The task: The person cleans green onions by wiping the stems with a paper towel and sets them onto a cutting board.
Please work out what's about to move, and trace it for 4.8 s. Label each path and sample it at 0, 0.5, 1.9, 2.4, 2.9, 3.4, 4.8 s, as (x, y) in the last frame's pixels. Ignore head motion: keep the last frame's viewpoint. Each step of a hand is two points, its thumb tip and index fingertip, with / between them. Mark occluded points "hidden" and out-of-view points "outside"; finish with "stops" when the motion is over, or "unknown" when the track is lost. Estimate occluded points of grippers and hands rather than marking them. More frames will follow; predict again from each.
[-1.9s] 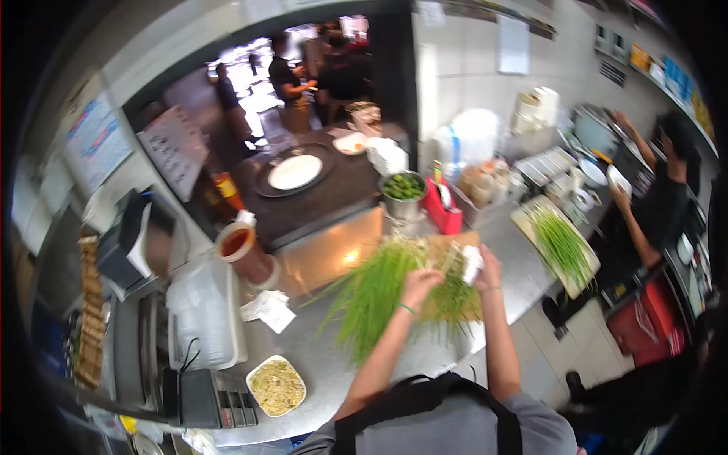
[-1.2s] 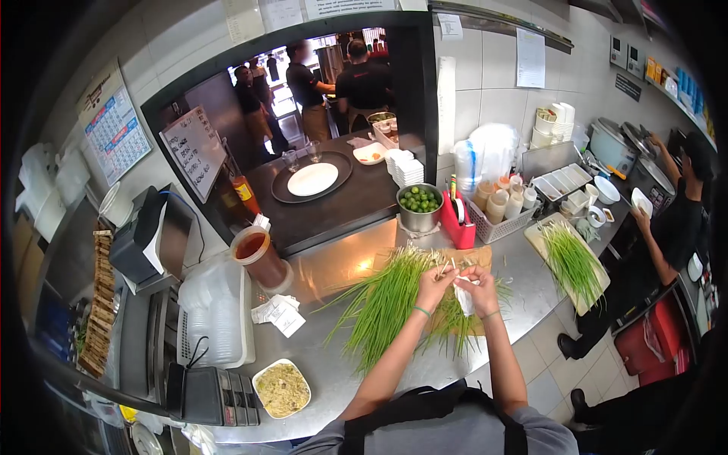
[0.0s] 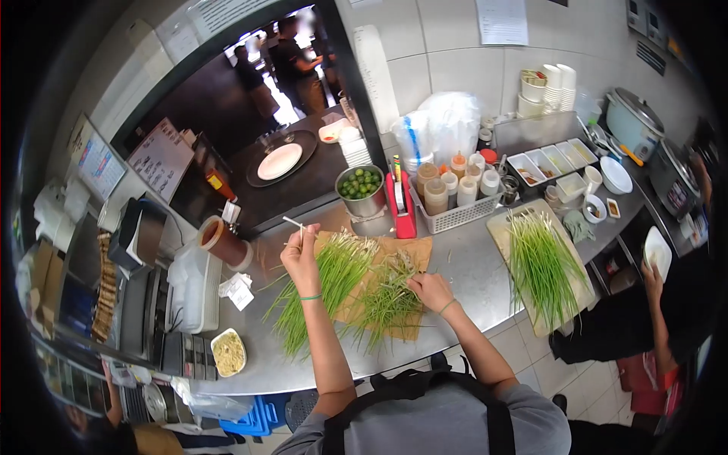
white paper towel: (380, 298) (388, 308) hidden hidden hidden (397, 293) (406, 288)
green onion: (313, 232) (293, 237) (290, 244) (478, 238) (529, 228) hidden hidden
left hand: (309, 228)/(315, 227) (297, 236)/(301, 236) (293, 240)/(302, 242) (476, 226)/(481, 227) (527, 205)/(527, 215) (397, 287)/(398, 275) (340, 264)/(341, 261)
right hand: (410, 284)/(414, 283) (359, 298)/(356, 296) (388, 286)/(389, 286) (389, 293)/(390, 283) (414, 294)/(416, 278) (404, 287)/(400, 278) (408, 288)/(407, 278)

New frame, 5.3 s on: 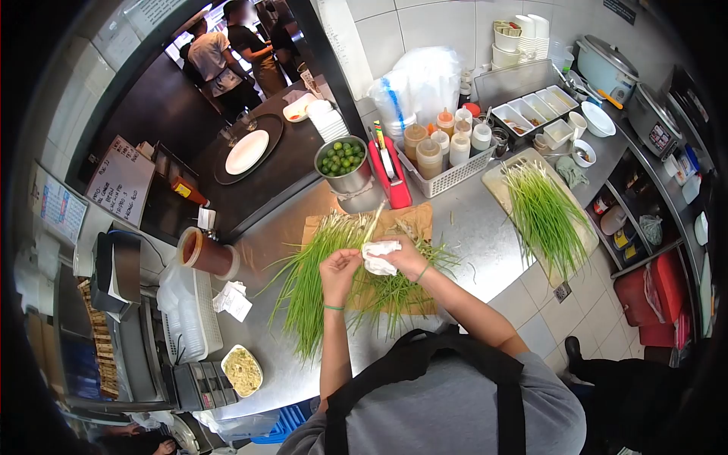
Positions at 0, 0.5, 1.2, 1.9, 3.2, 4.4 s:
white paper towel: (380, 257) (406, 244) (404, 241) (383, 254) (403, 278) (372, 245)
green onion: (367, 240) (377, 272) (363, 277) (376, 268) (285, 220) (229, 206)
left hand: (358, 256)/(356, 252) (363, 296)/(363, 293) (351, 305)/(350, 303) (372, 268)/(370, 264) (270, 215)/(277, 212) (219, 203)/(226, 197)
right hand: (373, 254)/(370, 243) (400, 239)/(400, 232) (404, 237)/(402, 226) (386, 249)/(381, 244) (397, 275)/(403, 265) (367, 242)/(354, 227)

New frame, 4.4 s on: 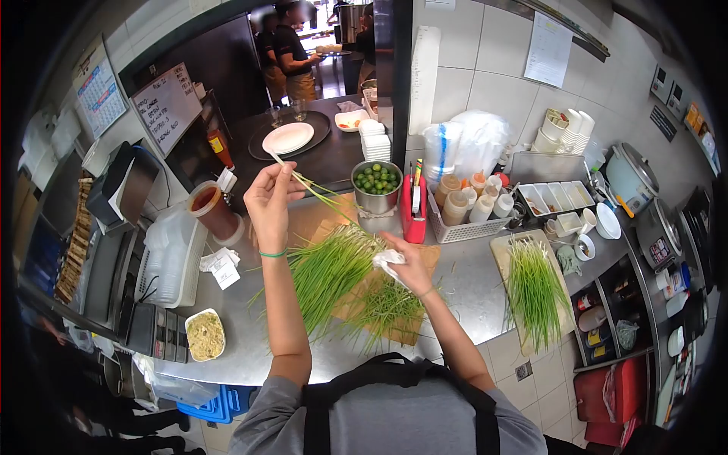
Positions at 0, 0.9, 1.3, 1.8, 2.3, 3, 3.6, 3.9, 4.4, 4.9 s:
white paper towel: (389, 262) (387, 298) (404, 293) (385, 301) (396, 290) (399, 290) (392, 300) (405, 290) (405, 293) (396, 300)
green onion: (293, 174) (298, 227) (291, 230) (350, 265) (349, 261) (357, 281) (362, 281) (349, 295) (333, 299) (335, 279)
green onion: hidden hidden hidden hidden hidden hidden (375, 284) (376, 289) (365, 288) (367, 271)
left hand: (287, 166)/(293, 165) (282, 215)/(289, 211) (284, 217)/(289, 216) (363, 264)/(358, 263) (362, 261)/(359, 261) (367, 282)/(365, 276) (375, 281)/(373, 276) (365, 298)/(361, 296) (354, 302)/(353, 300) (358, 280)/(358, 279)
right hand: (386, 257)/(380, 241) (393, 298)/(387, 285) (410, 293)/(404, 280) (395, 298)/(388, 285) (394, 282)/(391, 275) (394, 280)/(392, 277) (387, 293)/(379, 285) (402, 285)/(394, 275) (402, 287)/(397, 276) (401, 297)/(399, 266)

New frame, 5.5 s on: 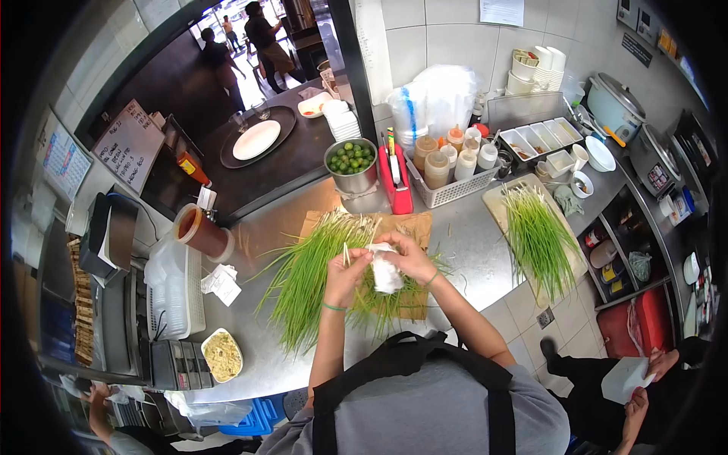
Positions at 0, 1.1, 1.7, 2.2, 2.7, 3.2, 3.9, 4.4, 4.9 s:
white paper towel: (386, 268) (399, 284) hidden hidden (423, 295) (409, 285) (412, 267) (410, 259) (417, 256)
green onion: (346, 262) (329, 256) (505, 182) (537, 199) hidden hidden hidden hidden hidden
green onion: (367, 250) (333, 260) (506, 187) (539, 201) hidden hidden hidden hidden hidden
left hand: (369, 255)/(370, 253) (332, 236)/(339, 234) (508, 156)/(512, 152) (547, 194)/(534, 178) (499, 221)/(494, 183) (393, 294)/(392, 276) (410, 293)/(415, 278) (349, 255)/(348, 252) (341, 251)/(339, 250)
right hand: (381, 256)/(377, 245) (392, 268)/(390, 268) (402, 269)/(401, 252) (409, 277)/(404, 259) (411, 262)/(409, 253) (414, 279)/(419, 276) (428, 259)/(428, 258) (418, 266)/(422, 265) (427, 258)/(431, 255)

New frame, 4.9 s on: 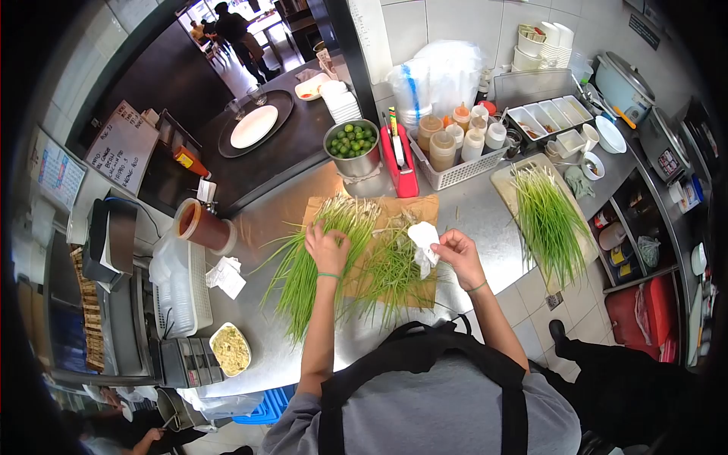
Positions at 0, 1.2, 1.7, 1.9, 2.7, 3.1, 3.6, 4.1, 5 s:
white paper towel: (423, 246) (409, 265) (411, 274) (406, 268) (422, 281) (419, 262) (398, 270) (401, 249) (406, 257)
green onion: (331, 232) (398, 233) (398, 237) (389, 244) (358, 241) (366, 244) (391, 232) (397, 231) (395, 239)
left hand: (344, 240)/(342, 239) (388, 266)/(387, 262) (387, 269)/(386, 262) (382, 260)/(380, 253) (353, 239)/(355, 238) (360, 242)/(364, 239) (375, 244)/(382, 237) (396, 265)/(390, 254) (384, 258)/(384, 258)
right hand: (434, 247)/(438, 244) (403, 253)/(401, 250) (402, 260)/(396, 254) (399, 262)/(397, 257) (408, 271)/(408, 262) (409, 237)/(402, 234) (391, 241)/(386, 238) (398, 234)/(396, 232) (405, 230)/(406, 228)

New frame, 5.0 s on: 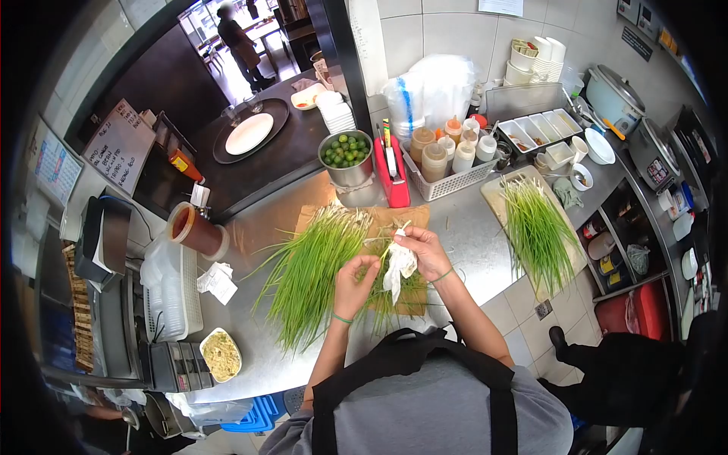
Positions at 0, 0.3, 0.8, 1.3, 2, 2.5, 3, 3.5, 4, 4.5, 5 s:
white paper towel: (398, 264) (403, 262) (395, 280) (401, 260) (409, 241) (393, 270) (396, 249) (419, 226) (389, 268) (395, 255) (418, 229)
green onion: (388, 247) (388, 252) (385, 257) (375, 264) (390, 267) (389, 267) (389, 265) (380, 262) (390, 258) (394, 264) (381, 269)
left hand: (377, 265)/(377, 265) (382, 267)/(384, 268) (380, 269)/(383, 270) (372, 269)/(380, 270) (385, 277)/(393, 280) (387, 273)/(393, 278) (385, 274)/(391, 278) (373, 273)/(381, 276) (384, 267)/(389, 269) (388, 275)/(393, 280) (374, 278)/(380, 282)
right hand: (398, 237)/(398, 236) (402, 235)/(401, 234) (386, 255)/(383, 253) (403, 238)/(400, 238) (420, 226)/(425, 222) (396, 262)/(398, 249) (404, 239)/(410, 225) (431, 217)/(434, 207) (397, 261)/(389, 256) (404, 248)/(408, 235) (423, 224)/(432, 214)

